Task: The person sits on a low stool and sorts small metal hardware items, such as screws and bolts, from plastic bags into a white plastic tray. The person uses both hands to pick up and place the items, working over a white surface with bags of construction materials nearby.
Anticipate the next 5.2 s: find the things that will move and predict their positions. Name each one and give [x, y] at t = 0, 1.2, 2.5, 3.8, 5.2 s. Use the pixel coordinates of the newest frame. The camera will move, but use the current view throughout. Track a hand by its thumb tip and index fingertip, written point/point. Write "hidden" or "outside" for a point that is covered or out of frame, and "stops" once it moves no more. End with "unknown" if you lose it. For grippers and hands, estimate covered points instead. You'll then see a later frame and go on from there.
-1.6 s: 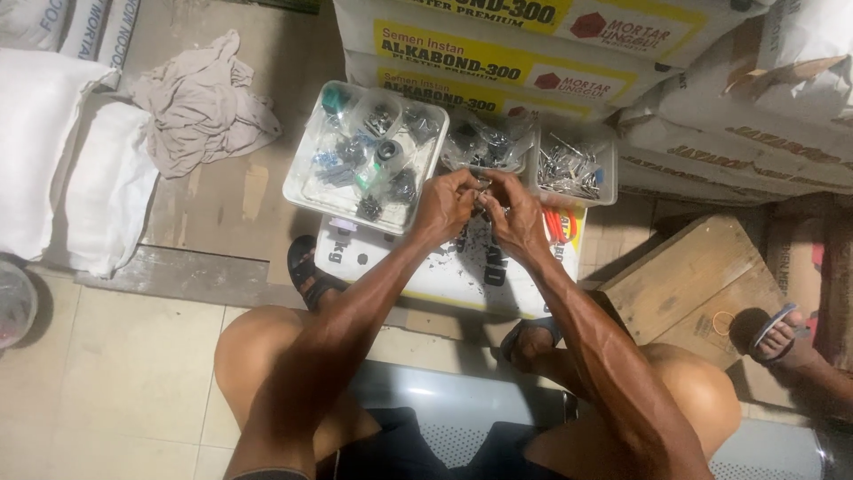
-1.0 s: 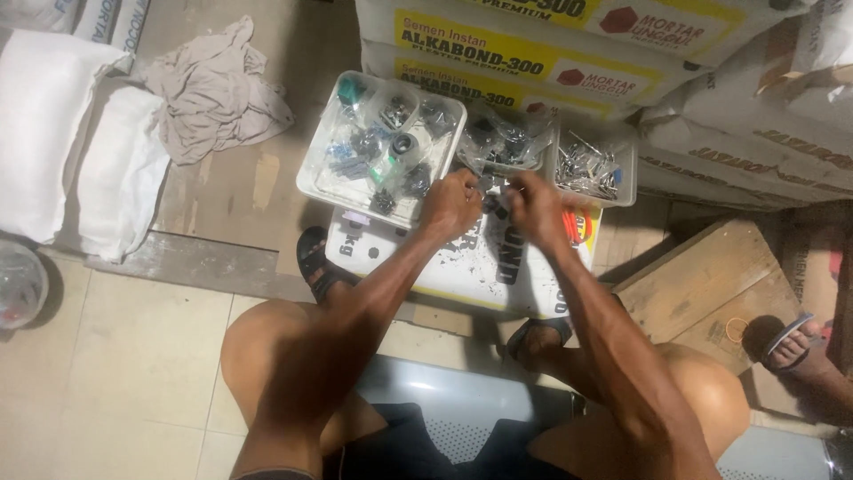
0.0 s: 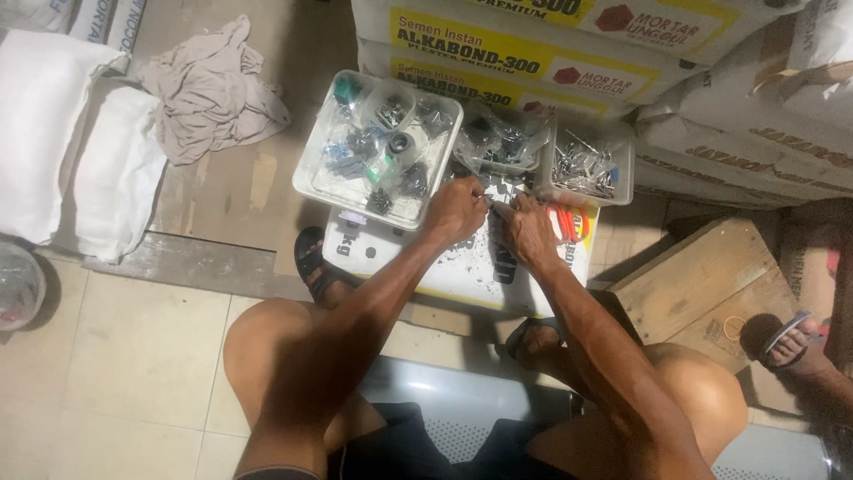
left hand: [485, 205]/[487, 201] [476, 180]/[478, 175] [466, 173]/[471, 169] [477, 190]/[481, 187] [493, 191]/[491, 187]
right hand: [506, 224]/[503, 217] [501, 205]/[501, 182] [481, 217]/[484, 214] [514, 210]/[511, 205] [507, 206]/[513, 191]

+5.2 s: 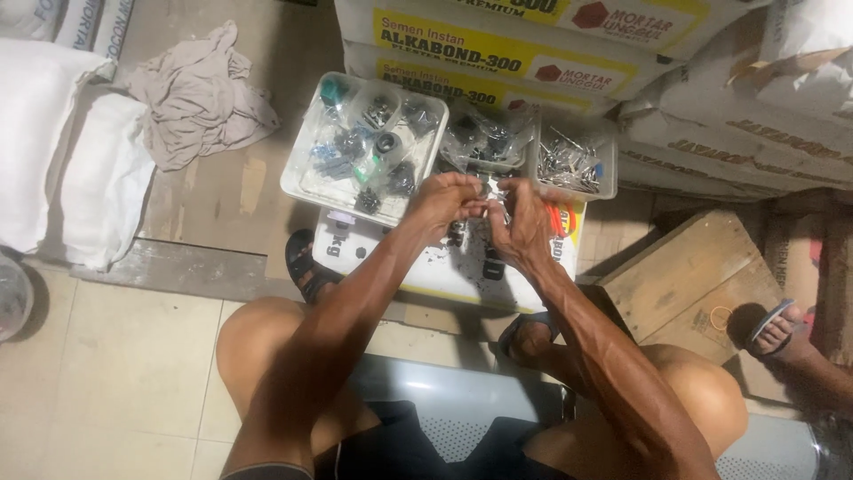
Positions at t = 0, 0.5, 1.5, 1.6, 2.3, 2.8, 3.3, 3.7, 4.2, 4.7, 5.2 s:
small metal pin: [492, 199] [494, 189] [472, 181] [466, 182] hidden hidden hidden hidden hidden hidden hidden
left hand: [478, 188]/[477, 184] [472, 187]/[473, 178] [464, 179]/[471, 174] [461, 179]/[468, 174] [455, 186]/[458, 191] [458, 189]/[460, 195] [478, 198]/[485, 198] [467, 194]/[472, 191] [465, 197]/[470, 199] [465, 199]/[470, 200] [456, 197]/[463, 198]
right hand: [493, 202]/[499, 188] [503, 192]/[501, 192] [474, 197]/[465, 172] [466, 198]/[465, 170] [477, 200]/[475, 196] [489, 213]/[487, 213] [488, 197]/[490, 190] [516, 229]/[513, 225] [508, 235]/[504, 214] [488, 240]/[478, 202] [479, 218]/[486, 214]

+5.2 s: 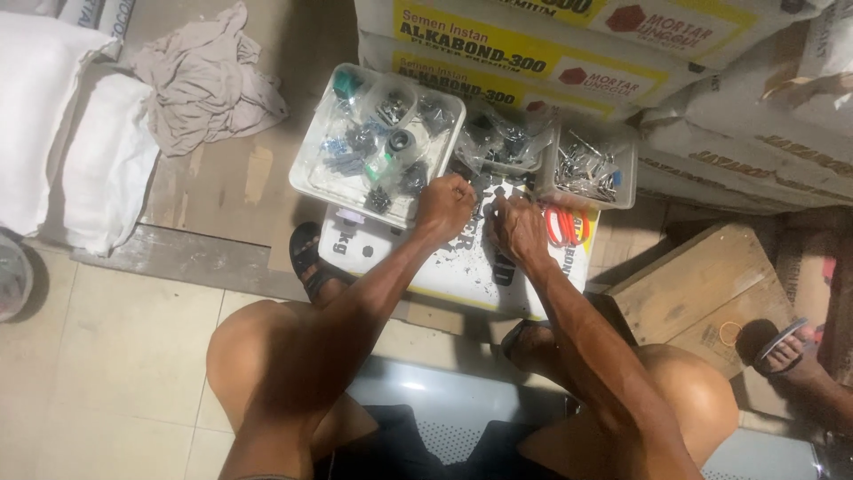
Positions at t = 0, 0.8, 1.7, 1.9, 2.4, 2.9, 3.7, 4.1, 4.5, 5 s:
left hand: [470, 198]/[476, 200] [475, 187]/[482, 186] [471, 186]/[477, 184] [472, 185]/[475, 182] [474, 188]/[475, 185] [505, 200]/[509, 201] [486, 192]/[493, 190] [481, 184]/[485, 180] stops
right hand: [491, 220]/[497, 216] [497, 215]/[494, 206] [479, 210]/[482, 208] [494, 203]/[489, 196] [506, 213]/[505, 209] [511, 205]/[510, 197] [515, 223]/[514, 220] [499, 219]/[494, 198] [500, 217]/[491, 204] [506, 209]/[499, 196]

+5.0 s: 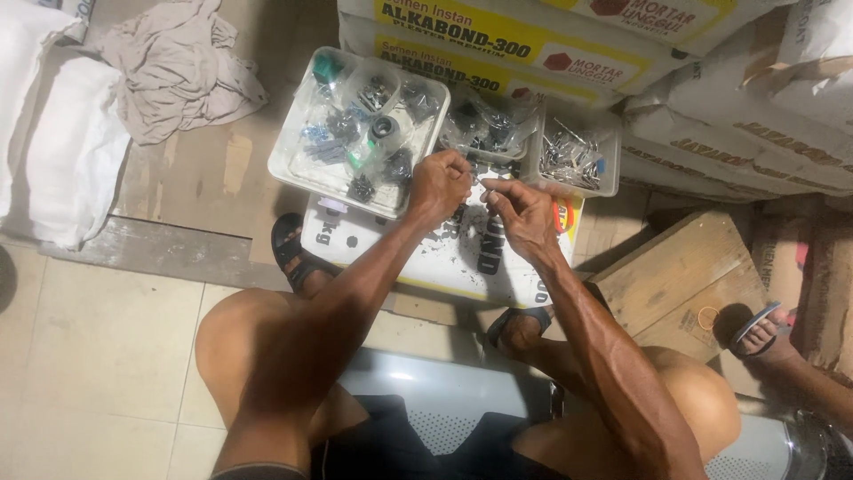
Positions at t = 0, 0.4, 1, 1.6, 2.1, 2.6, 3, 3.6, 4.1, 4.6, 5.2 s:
small metal pin: hidden hidden hidden hidden hidden [503, 191] [512, 185] [517, 200] [473, 198] [474, 200] [477, 189]
left hand: [464, 175]/[470, 172] [466, 184]/[475, 184] [453, 176]/[460, 170] [458, 173]/[463, 171] [457, 177]/[461, 178] [473, 192]/[478, 190] [484, 188]/[483, 185] [476, 192]/[482, 184] [462, 176]/[465, 171] [462, 185]/[468, 183] [468, 196]/[477, 195]
right hand: [491, 194]/[483, 181] [485, 188]/[489, 166] [473, 197]/[473, 192] [477, 197]/[464, 170] [492, 210]/[489, 204] [495, 193]/[496, 195] [514, 192]/[510, 195] [520, 227]/[519, 229] [481, 216]/[480, 188] [476, 218]/[470, 200] [479, 198]/[484, 175]

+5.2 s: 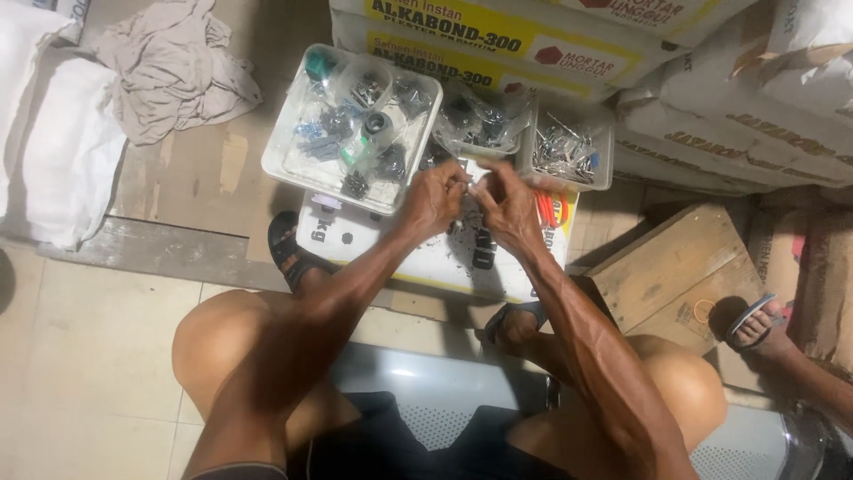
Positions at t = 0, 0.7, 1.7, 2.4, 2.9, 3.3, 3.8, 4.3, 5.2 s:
small metal pin: hidden hidden [506, 192] [485, 200] [503, 188] [490, 183] [479, 180] [477, 178] hidden
left hand: [462, 190]/[471, 189] [454, 167]/[462, 162] [457, 175]/[465, 176] [457, 178]/[464, 177] [473, 190]/[479, 189] [461, 173]/[465, 169] [466, 177]/[474, 173] [472, 178]/[478, 176] [450, 176]/[453, 177]
right hand: [473, 192]/[477, 168] [494, 203]/[496, 194] [518, 197]/[522, 207] [493, 221]/[495, 214] [475, 189]/[480, 192] [492, 180]/[487, 193] [488, 181]/[486, 191] [486, 185]/[476, 176] [494, 192]/[500, 192]

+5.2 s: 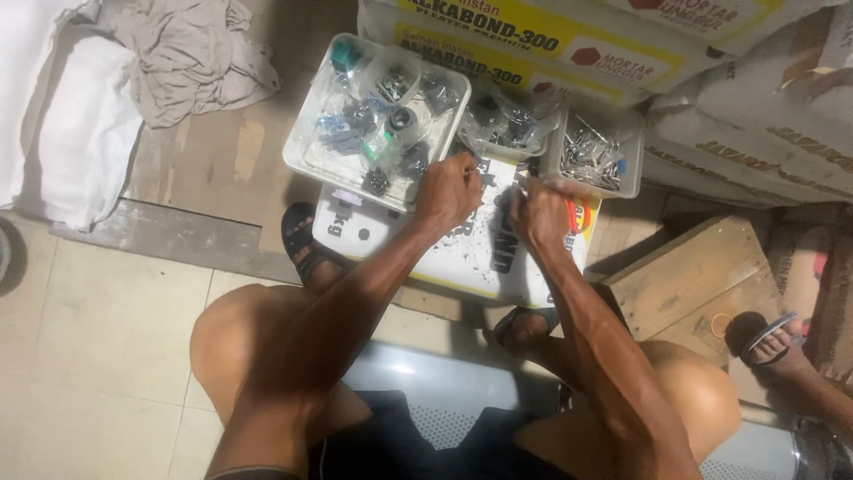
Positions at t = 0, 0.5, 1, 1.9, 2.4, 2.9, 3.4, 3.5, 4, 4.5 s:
small metal pin: [521, 191] hidden hidden [498, 184] [513, 188] [500, 202] [503, 184] [502, 182] hidden hidden
left hand: [474, 177]/[476, 178] [488, 186]/[490, 189] [488, 185]/[489, 188] [483, 188]/[497, 179] [480, 176]/[482, 170] [493, 177]/[498, 172] [491, 176]/[500, 177] [487, 171]/[496, 166] [498, 216]/[509, 216] [488, 171]/[496, 167]
right hand: [515, 195]/[522, 195] [552, 204]/[547, 206] [516, 213]/[523, 208] [498, 197]/[494, 200] [511, 195]/[512, 180] [506, 204]/[494, 200] [501, 195]/[506, 173] [503, 197]/[503, 169] [520, 213]/[522, 205] [498, 211]/[499, 204]

